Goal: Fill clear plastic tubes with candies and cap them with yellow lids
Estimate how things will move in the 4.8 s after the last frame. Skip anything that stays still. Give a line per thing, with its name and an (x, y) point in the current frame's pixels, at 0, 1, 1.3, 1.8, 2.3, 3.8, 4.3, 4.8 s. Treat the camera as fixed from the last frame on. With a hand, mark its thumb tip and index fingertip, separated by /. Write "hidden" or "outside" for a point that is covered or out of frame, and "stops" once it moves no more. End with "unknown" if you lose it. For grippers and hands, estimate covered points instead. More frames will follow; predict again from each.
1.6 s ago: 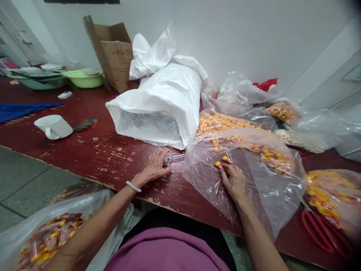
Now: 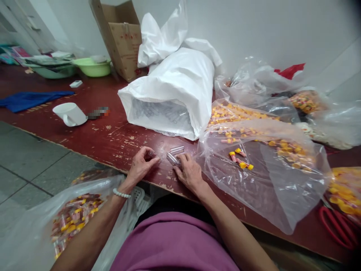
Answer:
bunch of clear plastic tubes: (149, 156) (164, 164) (165, 163) (158, 159) (169, 162) (203, 189) (194, 177) (200, 181)
red candy with yellow lid: hidden hidden hidden hidden hidden (212, 190) (202, 173) (209, 180)
red candy with yellow lid: hidden hidden hidden hidden hidden hidden (241, 153) (212, 173)
left hand: (158, 158)/(153, 154) (172, 173)/(172, 159) (176, 171)/(173, 159) (165, 162)/(162, 154) (180, 167)/(173, 156) (208, 197)/(211, 191) (206, 187)/(201, 180) (204, 192)/(206, 182)
right hand: (178, 165)/(177, 158) (174, 166)/(171, 156) (169, 166)/(170, 151) (175, 155)/(172, 148) (175, 173)/(172, 166) (213, 160)/(215, 149) (243, 162)/(240, 159) (220, 172)/(213, 169)

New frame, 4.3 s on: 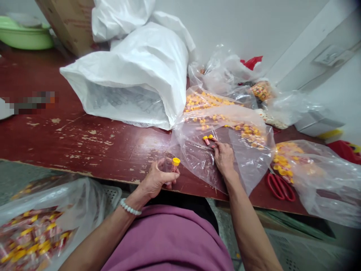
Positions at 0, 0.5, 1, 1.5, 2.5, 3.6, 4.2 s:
bunch of clear plastic tubes: (168, 167) (174, 170) (180, 176) (177, 174) (182, 180) (181, 173) (185, 185)
red candy with yellow lid: (176, 163) (183, 168) (189, 176) (185, 174) hidden hidden hidden
red candy with yellow lid: (213, 139) (185, 161) (186, 170) (178, 168) hidden hidden hidden
red candy with yellow lid: hidden hidden hidden hidden (218, 140) (189, 155) hidden
left hand: (180, 176)/(175, 169) (179, 180)/(180, 171) (181, 185)/(186, 180) (184, 185)/(183, 176) (184, 186)/(187, 179) (185, 187)/(187, 174) (183, 189)/(189, 186)
right hand: (215, 147)/(213, 144) (191, 159)/(186, 157) (192, 148)/(188, 139) (205, 138)/(203, 134) (186, 154)/(182, 145) (190, 157)/(192, 152) (177, 155)/(175, 143)

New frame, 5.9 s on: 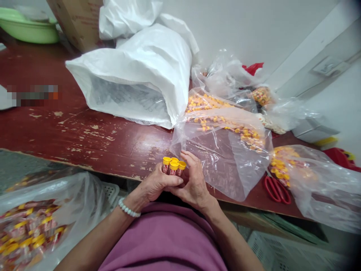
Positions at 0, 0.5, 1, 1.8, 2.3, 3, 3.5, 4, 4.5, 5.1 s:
bunch of clear plastic tubes: (173, 167) (172, 171) (173, 171) (150, 174) (2, 252) hidden hidden hidden hidden hidden
bunch of clear plastic tubes: hidden hidden hidden hidden hidden hidden hidden hidden (151, 138) (167, 156)
left hand: (183, 182)/(180, 175) (180, 191)/(183, 176) (180, 188)/(182, 175) (159, 188)/(160, 179) (18, 238)/(11, 235) (71, 185)/(63, 183) (155, 107)/(151, 100) (152, 103)/(151, 101) (160, 145)/(159, 132) (175, 167)/(172, 142)
right hand: (168, 184)/(179, 157) (170, 185)/(174, 168) (174, 187)/(173, 170) (155, 193)/(159, 164) (158, 179)/(156, 168) (161, 171)/(157, 165) (168, 162)/(164, 159) (168, 161)/(164, 158) (170, 160)/(168, 151) (164, 162)/(166, 146)

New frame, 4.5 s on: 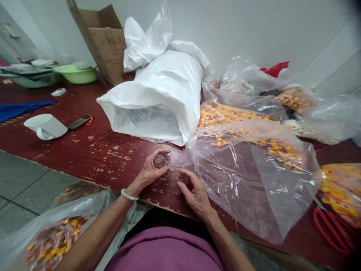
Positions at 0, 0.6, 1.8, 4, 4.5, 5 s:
bunch of clear plastic tubes: (161, 160) (176, 181) (181, 192) (182, 183) stops
left hand: (170, 167)/(169, 153) (185, 194)/(182, 165) (180, 170)/(185, 178) (193, 193)/(189, 174) unknown
right hand: (181, 184)/(179, 173) (173, 189)/(176, 169) (178, 200)/(172, 184) unknown

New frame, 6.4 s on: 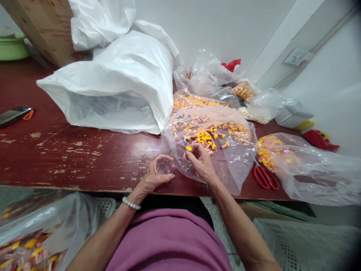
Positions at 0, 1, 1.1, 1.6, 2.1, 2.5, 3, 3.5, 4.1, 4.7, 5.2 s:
bunch of clear plastic tubes: (164, 166) (167, 169) (168, 169) (165, 168) (168, 170) (172, 174) stops
red candy with yellow lid: (189, 149) (176, 170) (176, 170) (172, 171) (175, 173) (179, 177) (181, 176) (178, 173) hidden hidden (180, 173)
red candy with yellow lid: hidden hidden hidden hidden (212, 149) (181, 164) (176, 166) stops
red candy with yellow lid: hidden hidden hidden hidden hidden hidden hidden (204, 149) (179, 170) (171, 173) (173, 176)
left hand: (175, 176)/(170, 161) (176, 179)/(173, 164) (176, 179)/(174, 164) (173, 178)/(171, 163) (175, 181)/(175, 166) (175, 183)/(179, 169) stops
right hand: (187, 151)/(186, 148) (177, 175)/(175, 172) (178, 176)/(176, 174) (194, 159)/(192, 155) (210, 151)/(209, 150) (184, 163)/(182, 158) (186, 173)/(174, 168) (204, 150)/(203, 147) (183, 173)/(182, 167) (175, 188)/(169, 176) (226, 147)/(221, 143)

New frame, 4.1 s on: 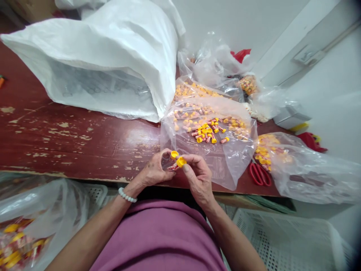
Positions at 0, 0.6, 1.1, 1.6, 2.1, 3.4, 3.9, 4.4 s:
bunch of clear plastic tubes: (170, 162) (171, 160) (171, 163) (174, 166) (174, 164) outside hidden hidden
red candy with yellow lid: (179, 163) (171, 165) (171, 167) (174, 171) (175, 170) hidden hidden hidden
red candy with yellow lid: (225, 140) (225, 140) (224, 141) (177, 160) (172, 158) hidden hidden hidden
left hand: (175, 172)/(176, 160) (176, 170)/(175, 161) (174, 172)/(177, 160) (174, 172)/(177, 165) (175, 172)/(178, 164) (31, 237)/(36, 221) unknown
right hand: (184, 165)/(183, 159) (173, 180)/(168, 168) (226, 141)/(222, 137) (184, 164)/(173, 157) (179, 166)/(170, 162) (145, 179)/(145, 155) (153, 174)/(151, 164) (159, 168)/(150, 164)

